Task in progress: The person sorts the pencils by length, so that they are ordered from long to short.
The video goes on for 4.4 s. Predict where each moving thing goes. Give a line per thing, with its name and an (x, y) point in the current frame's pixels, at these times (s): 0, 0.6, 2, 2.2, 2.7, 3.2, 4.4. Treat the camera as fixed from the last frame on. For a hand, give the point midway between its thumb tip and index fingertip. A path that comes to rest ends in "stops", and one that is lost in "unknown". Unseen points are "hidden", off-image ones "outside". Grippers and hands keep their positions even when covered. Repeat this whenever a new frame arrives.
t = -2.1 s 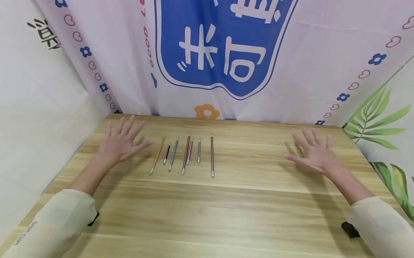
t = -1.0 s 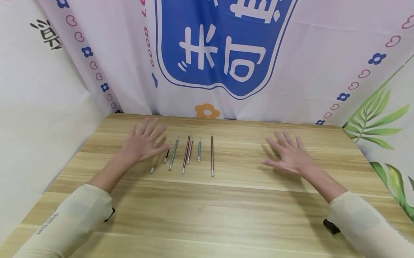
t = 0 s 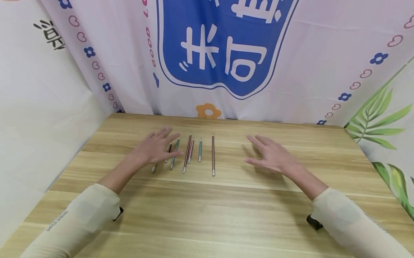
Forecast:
long red striped pencil: (213, 155) (213, 155) (213, 155) (213, 154) (215, 154) (216, 154) (224, 150)
left hand: (175, 143) (178, 145) (181, 152) (182, 152) (183, 152) (180, 147) (184, 145)
right hand: (242, 147) (226, 147) (205, 151) (206, 150) (207, 152) (208, 152) (217, 146)

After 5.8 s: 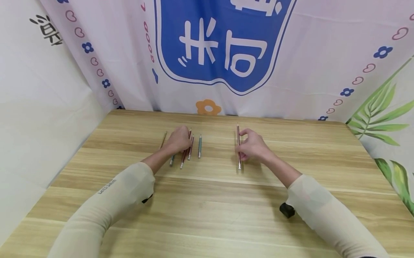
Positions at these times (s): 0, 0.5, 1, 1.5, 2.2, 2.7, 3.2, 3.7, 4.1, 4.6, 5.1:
long red striped pencil: (239, 147) (241, 147) (247, 147) (257, 148) (270, 150) (283, 151) (294, 153) (302, 153) (306, 154) stops
long red striped pencil: (186, 150) (185, 150) (184, 149) (186, 147) (187, 146) (194, 145) (202, 143) (209, 145) (215, 145) (222, 145) (232, 148)
left hand: (182, 143) (182, 142) (182, 142) (185, 136) (187, 135) (193, 134) (200, 135) (207, 136) (213, 136) (221, 137) (231, 139)
right hand: (232, 143) (234, 143) (241, 143) (250, 144) (262, 145) (275, 147) (286, 149) (294, 150) (298, 152) (299, 153) (299, 149)

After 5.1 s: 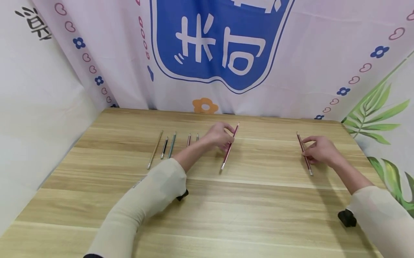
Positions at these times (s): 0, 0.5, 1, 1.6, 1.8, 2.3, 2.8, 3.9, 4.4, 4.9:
long red striped pencil: (230, 147) (243, 149) (259, 152) (276, 153) (279, 152) (285, 152) (288, 151) (292, 153) stops
left hand: (228, 138) (241, 142) (255, 144) (271, 146) (274, 145) (279, 144) (282, 143) (285, 146) stops

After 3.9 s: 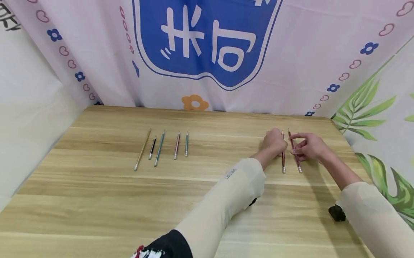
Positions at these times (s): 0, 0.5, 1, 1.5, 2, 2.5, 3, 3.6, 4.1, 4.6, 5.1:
left hand: (276, 144) (276, 140) (277, 142) (277, 143) (270, 142) (254, 138) (239, 136) (214, 132) (193, 132) (172, 131) (152, 130)
right hand: (285, 145) (285, 145) (285, 145) (285, 145) (284, 146) (283, 146) (285, 141) (270, 138) (256, 140) (240, 141) (222, 143)

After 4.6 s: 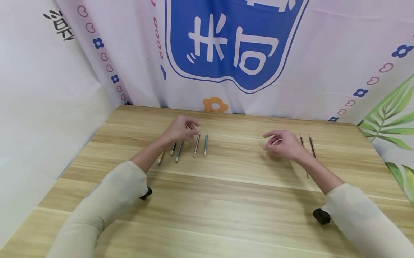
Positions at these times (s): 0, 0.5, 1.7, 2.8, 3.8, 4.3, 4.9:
long yellow pencil: (162, 156) (162, 156) (162, 156) (162, 156) (154, 145) (158, 142) (154, 138)
left hand: (193, 130) (175, 129) (157, 134) (149, 130) (141, 131) (139, 131) (143, 129)
right hand: (258, 143) (241, 143) (189, 139) (161, 137) (151, 147) (151, 145) (148, 143)

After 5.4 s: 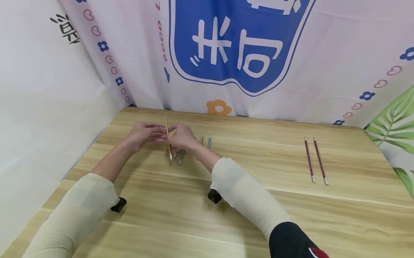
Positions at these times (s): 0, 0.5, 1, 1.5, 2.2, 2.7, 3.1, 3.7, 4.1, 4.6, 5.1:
long yellow pencil: (168, 138) (182, 135) (199, 133) (209, 134) (227, 136) (244, 137) (258, 140) (272, 147) (276, 147) (282, 149) (286, 149)
longer blue pencil: (182, 157) (182, 157) (182, 157) (182, 157) (182, 157) (188, 149) (189, 149) (190, 149) (189, 148) (190, 145) (191, 143)
left hand: (158, 129) (170, 126) (182, 126) (189, 127) (183, 132) (184, 136) (186, 138) (186, 136) (186, 137) (187, 137) (189, 134)
right hand: (161, 137) (176, 134) (192, 132) (203, 134) (220, 136) (237, 136) (251, 138) (264, 142) (268, 144) (273, 144) (276, 145)

